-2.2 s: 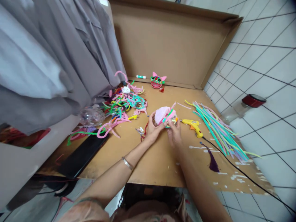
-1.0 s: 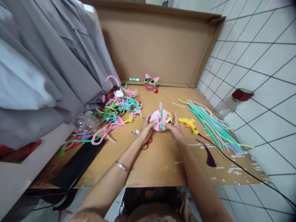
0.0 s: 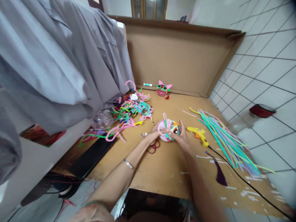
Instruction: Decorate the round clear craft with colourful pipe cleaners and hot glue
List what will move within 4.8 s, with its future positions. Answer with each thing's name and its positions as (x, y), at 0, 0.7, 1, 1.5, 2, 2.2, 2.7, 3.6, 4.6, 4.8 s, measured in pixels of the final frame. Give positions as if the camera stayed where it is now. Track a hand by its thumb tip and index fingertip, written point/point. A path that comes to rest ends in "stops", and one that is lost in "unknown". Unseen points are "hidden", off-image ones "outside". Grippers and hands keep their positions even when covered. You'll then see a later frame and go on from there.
round pipe-cleaner animal head with pink loop ears: (168, 131) (165, 127) (166, 128) (167, 129) (169, 127) (170, 126) (174, 132) (174, 135) (169, 131) (169, 131)
left hand: (170, 131)/(167, 118) (163, 120)/(165, 123) (165, 123)/(165, 124) (168, 125)/(168, 122) (167, 128)/(167, 115) (166, 129)/(165, 114) (169, 137)/(167, 115) (169, 138)/(167, 125) (164, 127)/(161, 120) (164, 127)/(161, 120)
right hand: (168, 133)/(178, 120) (167, 131)/(181, 119) (167, 131)/(180, 119) (168, 132)/(175, 122) (170, 135)/(179, 119) (173, 135)/(180, 117) (183, 139)/(176, 127) (184, 140)/(175, 126) (173, 141)/(178, 118) (173, 140)/(178, 118)

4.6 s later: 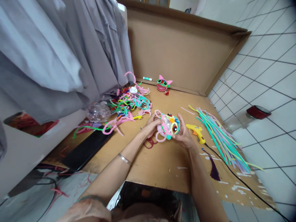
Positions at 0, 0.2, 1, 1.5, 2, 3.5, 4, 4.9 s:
round pipe-cleaner animal head with pink loop ears: (168, 126) (169, 126) (172, 125) (175, 120) (171, 120) (166, 123) (163, 122) (160, 118)
left hand: (164, 122)/(161, 115) (164, 122)/(161, 115) (167, 121)/(163, 113) (172, 129)/(165, 118) (169, 124)/(161, 113) (167, 124)/(166, 115) (160, 115)/(163, 115) (155, 114)/(158, 111)
right hand: (173, 136)/(178, 114) (172, 136)/(178, 114) (177, 133)/(178, 117) (179, 126)/(183, 114) (172, 127)/(182, 115) (169, 129)/(174, 115) (174, 123)/(173, 119) (191, 129)/(197, 129)

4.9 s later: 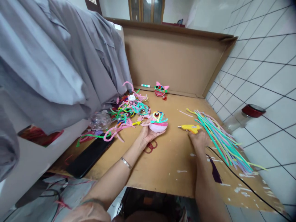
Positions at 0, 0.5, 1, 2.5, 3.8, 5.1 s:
round pipe-cleaner animal head with pink loop ears: (158, 122) (159, 124) (159, 124) (161, 125) (162, 127) (167, 123)
yellow hot glue gun: (192, 129) (182, 123) (179, 123) (188, 129) (190, 131) (190, 131)
left hand: (153, 118)/(156, 116) (155, 119)/(158, 118) (156, 119)/(160, 118) (159, 121)/(159, 118) (164, 128)/(157, 115) (168, 132)/(158, 115)
right hand: (190, 131)/(196, 131) (179, 127)/(185, 126) (178, 127)/(182, 126) (183, 128)/(195, 125) (165, 131)/(174, 121) (169, 128)/(176, 120)

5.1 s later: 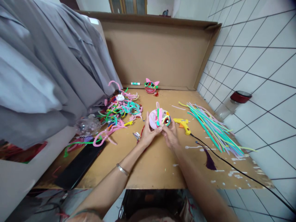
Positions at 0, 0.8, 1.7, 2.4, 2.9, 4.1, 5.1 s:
round pipe-cleaner animal head with pink loop ears: (160, 119) (159, 119) (153, 115) (150, 122) (151, 124) (162, 124) (160, 123)
left hand: (161, 128)/(149, 112) (159, 127)/(149, 111) (150, 120)/(144, 107) (140, 120)/(147, 113) (142, 121)/(147, 113) (151, 129)/(154, 114) (150, 124)/(151, 122)
right hand: (161, 124)/(168, 115) (160, 125)/(166, 115) (164, 123)/(165, 117) (169, 121)/(166, 123) (165, 124)/(164, 123) (172, 123)/(169, 119) (170, 123)/(170, 120)

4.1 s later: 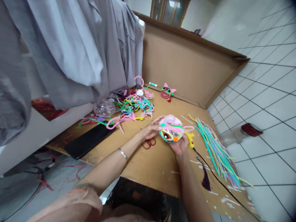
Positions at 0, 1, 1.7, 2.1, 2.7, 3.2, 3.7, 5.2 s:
round pipe-cleaner animal head with pink loop ears: (172, 129) (169, 128) (164, 125) (165, 125) (167, 127) (174, 129) (175, 129) (167, 125)
left hand: (162, 130)/(168, 118) (159, 126)/(160, 124) (158, 120)/(166, 121) (157, 121)/(163, 120) (159, 123)/(163, 120) (165, 127)/(166, 121) (164, 127)/(166, 121) (158, 122)/(164, 119)

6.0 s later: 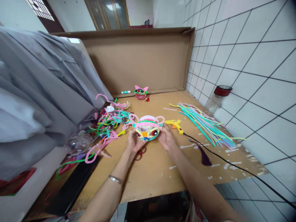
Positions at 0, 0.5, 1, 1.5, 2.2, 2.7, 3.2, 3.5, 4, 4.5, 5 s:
round pipe-cleaner animal head with pink loop ears: (148, 128) (146, 127) (147, 127) (149, 128) (153, 127) (152, 127) (152, 125) stops
left hand: (138, 129)/(143, 123) (137, 128)/(144, 121) (138, 129)/(144, 121) (138, 128)/(144, 122) (142, 128)/(146, 123) (144, 128)/(143, 126) (145, 127)/(144, 124) (145, 127)/(143, 124) stops
right hand: (158, 128)/(159, 123) (158, 127)/(159, 123) (158, 127)/(159, 124) (160, 126)/(161, 124) (163, 124)/(163, 122) (160, 124)/(161, 124) (161, 123)/(160, 123) (160, 123)/(160, 123) (160, 121)/(160, 121) (161, 121)/(161, 121) (158, 122)/(160, 122)

